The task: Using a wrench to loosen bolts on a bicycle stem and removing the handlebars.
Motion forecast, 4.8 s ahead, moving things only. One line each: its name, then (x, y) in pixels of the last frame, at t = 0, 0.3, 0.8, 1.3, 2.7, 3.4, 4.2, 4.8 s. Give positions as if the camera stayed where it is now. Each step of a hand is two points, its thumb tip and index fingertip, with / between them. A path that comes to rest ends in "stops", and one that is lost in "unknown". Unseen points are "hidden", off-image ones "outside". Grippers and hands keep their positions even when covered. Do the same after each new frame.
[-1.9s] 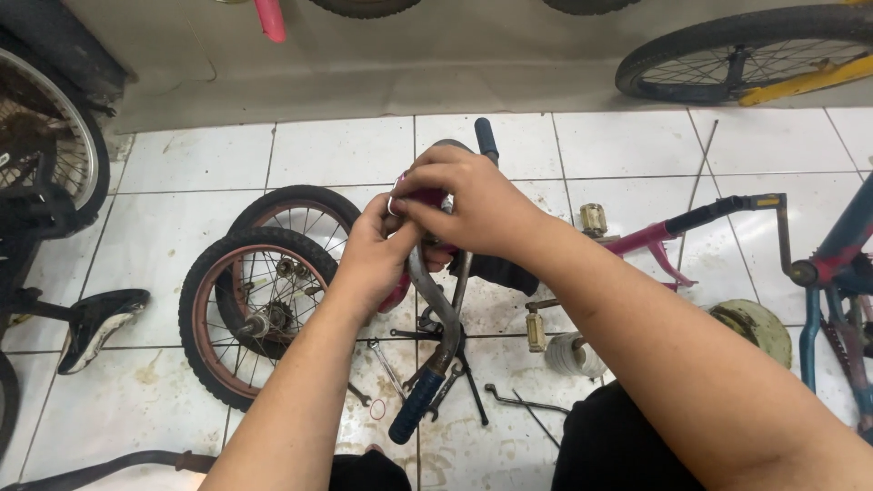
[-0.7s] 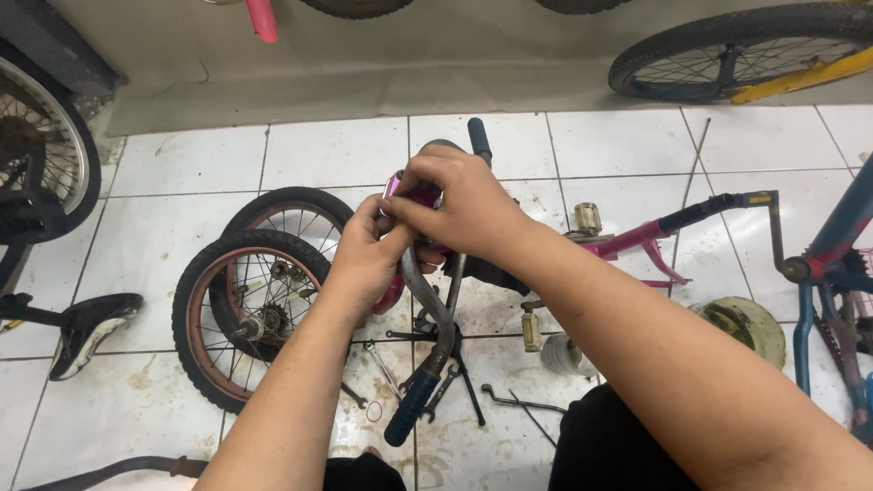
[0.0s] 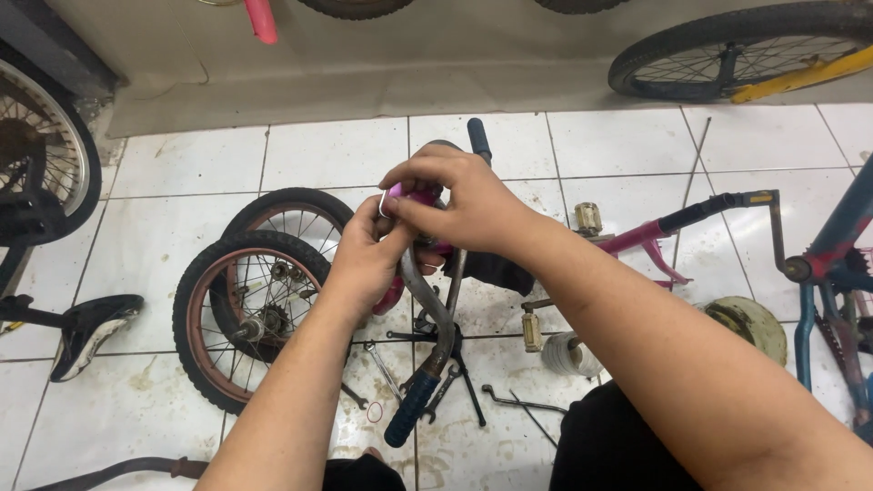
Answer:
left hand: (419, 215)/(408, 202) (419, 215)/(409, 201) (425, 219)/(410, 204) (436, 230)/(413, 200) (420, 215)/(411, 186) (431, 234)/(415, 181) (423, 233)/(398, 178) (425, 235)/(410, 181)
right hand: (393, 204)/(387, 189) (393, 205)/(394, 195) (399, 196)/(398, 200) (392, 203)/(398, 195) (432, 187)/(438, 184) (437, 211)/(439, 207) (429, 220)/(425, 204) (430, 220)/(425, 211)

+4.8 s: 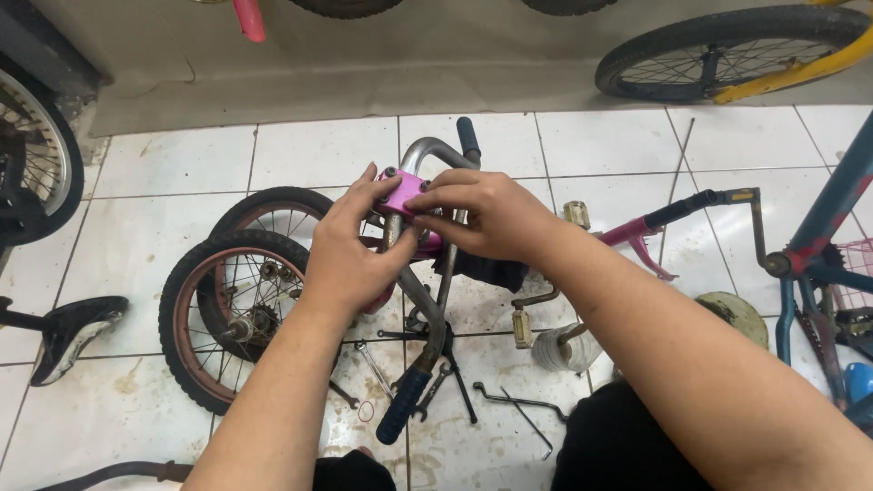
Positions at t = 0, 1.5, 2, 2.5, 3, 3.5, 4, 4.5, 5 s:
long silver hex key: (527, 420) (527, 420) (527, 420) (478, 409) (455, 398) (427, 214) (412, 191) (397, 206) (406, 284)
left hand: (415, 233)/(400, 180) (392, 230)/(368, 172) (386, 223)/(362, 168) (400, 234)/(380, 172) (415, 229)/(387, 179) (411, 225)/(395, 182) (413, 230)/(399, 182) (412, 231)/(398, 183) (400, 226)/(395, 183)
right hand: (420, 218)/(415, 209) (531, 409)/(525, 406) (524, 411)/(519, 396) (475, 393)/(472, 401) (474, 323)/(460, 311) (433, 224)/(446, 234) (445, 198)/(437, 195) (435, 213)/(429, 208) (409, 229)/(400, 261)

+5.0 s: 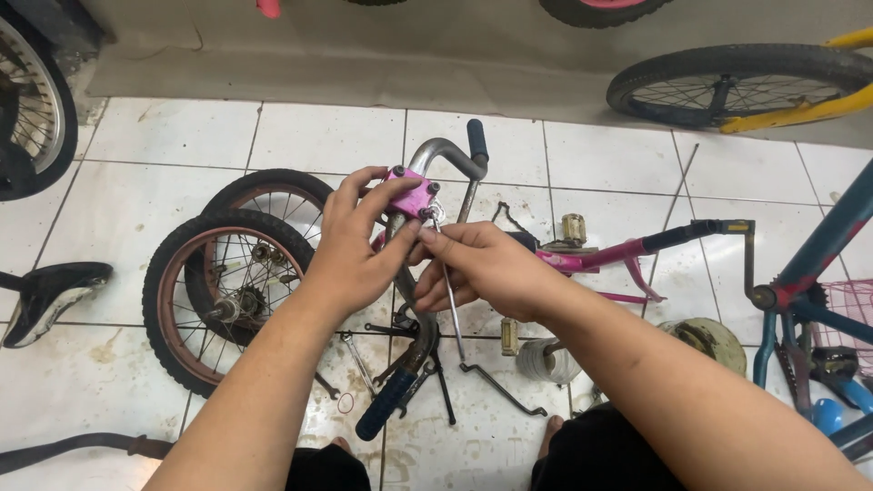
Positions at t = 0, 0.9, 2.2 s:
long silver hex key: (449, 289) (350, 191) (497, 146)
left hand: (418, 225)/(417, 182) (326, 182)/(341, 171) (461, 194)/(473, 165)
right hand: (428, 230)/(412, 259) (435, 183)/(389, 225) (492, 173)/(487, 136)

